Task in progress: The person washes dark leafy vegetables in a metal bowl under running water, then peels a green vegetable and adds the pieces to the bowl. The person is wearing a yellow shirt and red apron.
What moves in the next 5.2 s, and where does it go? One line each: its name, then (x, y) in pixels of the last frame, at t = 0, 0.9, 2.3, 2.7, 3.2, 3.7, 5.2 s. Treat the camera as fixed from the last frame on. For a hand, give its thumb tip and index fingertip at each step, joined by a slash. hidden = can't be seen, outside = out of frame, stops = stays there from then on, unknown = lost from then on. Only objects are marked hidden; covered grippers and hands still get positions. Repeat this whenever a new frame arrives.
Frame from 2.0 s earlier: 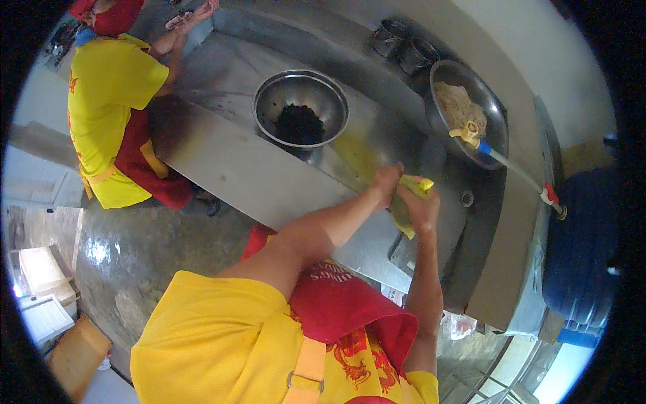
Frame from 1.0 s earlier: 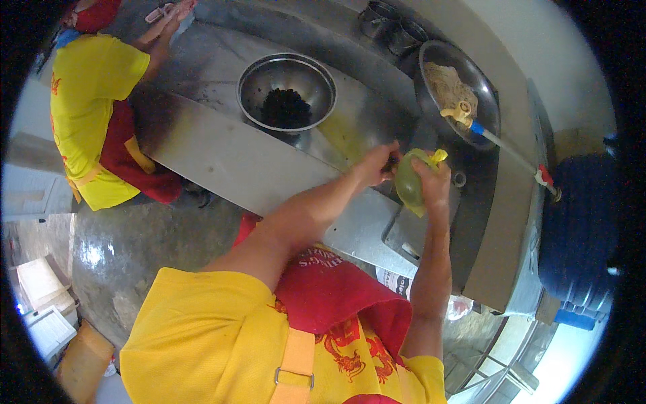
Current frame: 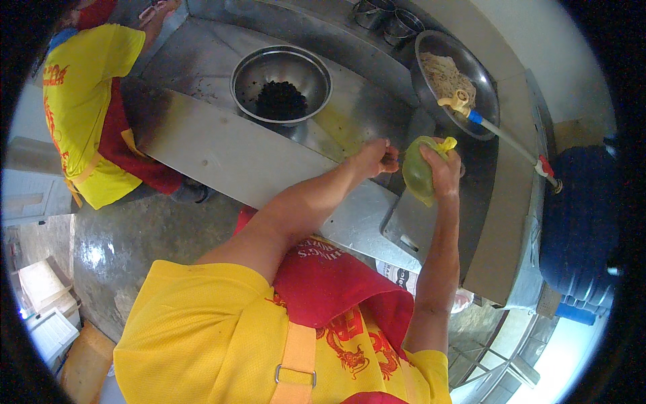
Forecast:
yellow-green knotted plastic bag: (421, 169) (414, 172) (401, 174) (396, 170) (409, 175) (408, 172) (420, 192)
left hand: (387, 140)/(393, 149) (396, 142)/(400, 154) (395, 140)/(405, 146) (388, 138)/(397, 147) (394, 137)/(397, 149) (400, 139)/(405, 149) (409, 121)/(404, 139)
right hand: (425, 147)/(428, 142) (417, 151)/(419, 146) (400, 150)/(404, 147) (390, 154)/(404, 142) (409, 167)/(415, 151) (414, 160)/(415, 151) (437, 184)/(427, 173)

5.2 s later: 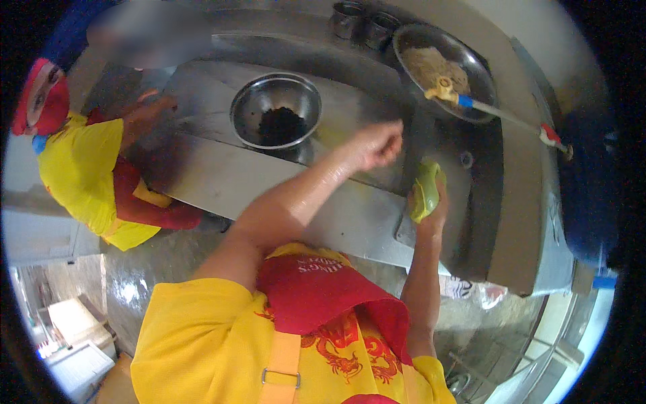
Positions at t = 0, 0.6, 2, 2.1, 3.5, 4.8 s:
yellow-green knotted plastic bag: (426, 190) (423, 187) (412, 148) (412, 149) (423, 155) (411, 162)
left hand: (399, 121)/(397, 140) (298, 106)/(293, 100) (392, 125)/(404, 133) (391, 125)/(403, 132) (394, 126)/(412, 135) (393, 143)/(403, 152)
right hand: (441, 178)/(429, 170) (436, 174)/(423, 167) (412, 137)/(415, 132) (414, 137)/(416, 133) (419, 140)/(425, 129) (406, 140)/(414, 136)

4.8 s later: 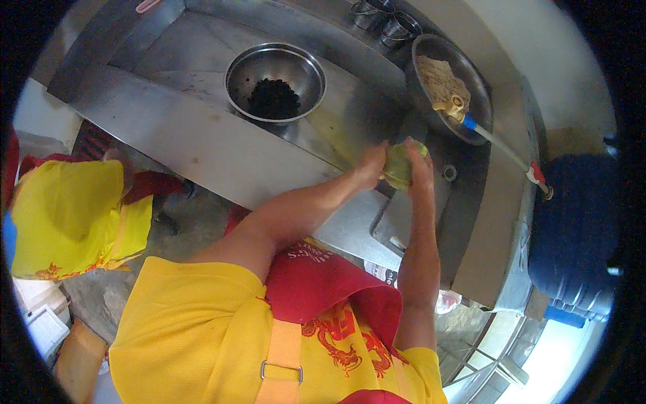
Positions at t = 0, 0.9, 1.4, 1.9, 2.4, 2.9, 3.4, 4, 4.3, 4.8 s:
yellow-green knotted plastic bag: (401, 164) (408, 158) (407, 154) (404, 154) (399, 156) (396, 160) (394, 157) (387, 159) (393, 157) (393, 156)
left hand: (385, 141)/(393, 152) (389, 132)/(396, 145) (393, 130)/(400, 143) (388, 127)/(399, 135) (387, 133)/(396, 136) (386, 135)/(397, 142) (385, 128)/(397, 139) (379, 130)/(389, 142) stops
right hand: (405, 144)/(410, 141) (402, 156)/(408, 143) (401, 149)/(409, 137) (398, 147)/(407, 135) (391, 153)/(404, 138) (380, 161)/(405, 135) (387, 154)/(406, 135) (382, 153)/(396, 142) (392, 148)/(401, 140) (392, 147)/(400, 138)

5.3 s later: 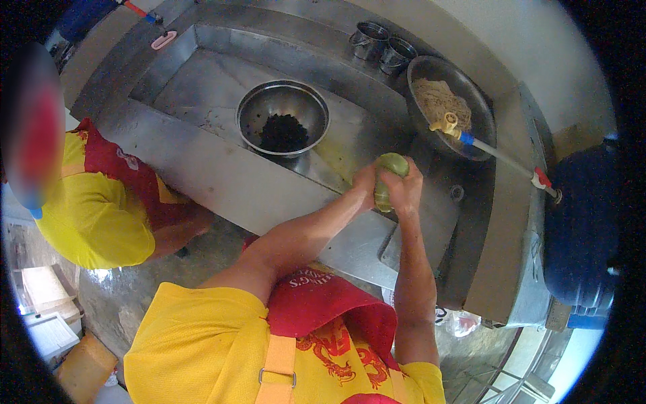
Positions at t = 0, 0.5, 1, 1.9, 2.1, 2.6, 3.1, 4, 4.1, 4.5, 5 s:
yellow-green knotted plastic bag: (389, 179) (385, 171) (389, 170) (414, 174) (414, 174) (411, 167) (412, 185) (425, 192) (425, 192) (423, 191) (407, 187)
left hand: (378, 159)/(391, 164) (371, 150)/(383, 154) (375, 150)/(387, 154) (397, 146)/(403, 155) (399, 150)/(403, 159) (392, 148)/(402, 154) (400, 158)/(409, 164) (407, 166)/(411, 176) (407, 165)/(411, 175) (406, 167)/(405, 180) (399, 168)/(405, 173)
right hand: (386, 169)/(391, 160) (383, 162)/(386, 152) (386, 162)/(392, 152) (411, 176)/(421, 156) (415, 174)/(422, 156) (398, 170)/(409, 147) (402, 177)/(407, 163) (421, 180)/(421, 165) (422, 178)/(422, 162) (419, 177)/(420, 164) (405, 172)/(416, 156)

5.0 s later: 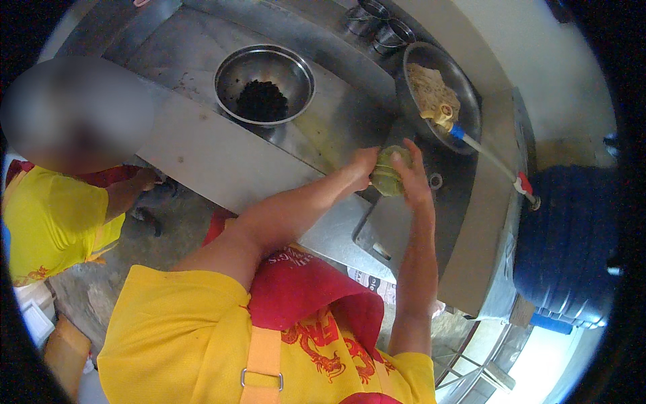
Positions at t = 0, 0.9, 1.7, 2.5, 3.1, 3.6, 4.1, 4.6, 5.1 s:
yellow-green knotted plastic bag: (390, 170) (384, 180) (377, 159) (367, 154) (372, 147) (367, 141) (365, 141) (375, 140) (357, 142)
left hand: (383, 149)/(388, 155) (383, 160)/(388, 166) (369, 136)/(372, 144) (352, 128)/(369, 134) (363, 132)/(373, 137) (347, 122)/(356, 133) (344, 122)/(357, 131) (360, 112)/(369, 118) (348, 129)/(355, 130)
right hand: (392, 156)/(404, 141) (387, 175)/(390, 161) (363, 161)/(377, 142) (360, 150)/(377, 127) (360, 154)/(374, 122) (356, 138)/(369, 124) (352, 136)/(366, 123) (382, 149)/(379, 120) (342, 149)/(356, 124)

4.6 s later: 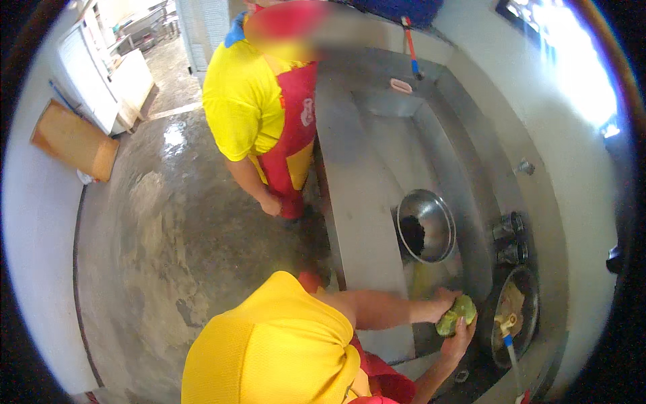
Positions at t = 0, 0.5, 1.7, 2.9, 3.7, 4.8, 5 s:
yellow-green knotted plastic bag: (456, 315) (446, 308) (452, 315) (447, 307) (462, 315) (428, 339) (420, 350)
left hand: (460, 292)/(461, 300) (447, 297)/(449, 301) (449, 300)/(454, 305) (444, 293)/(445, 300) (449, 294)/(444, 301) (498, 225)/(481, 234) (455, 220)/(446, 217)
right hand: (462, 319)/(471, 303) (439, 304)/(456, 296) (453, 311)/(465, 304) (448, 302)/(466, 299) (468, 309)/(474, 306) (440, 343)/(441, 335) (433, 354)/(433, 344)

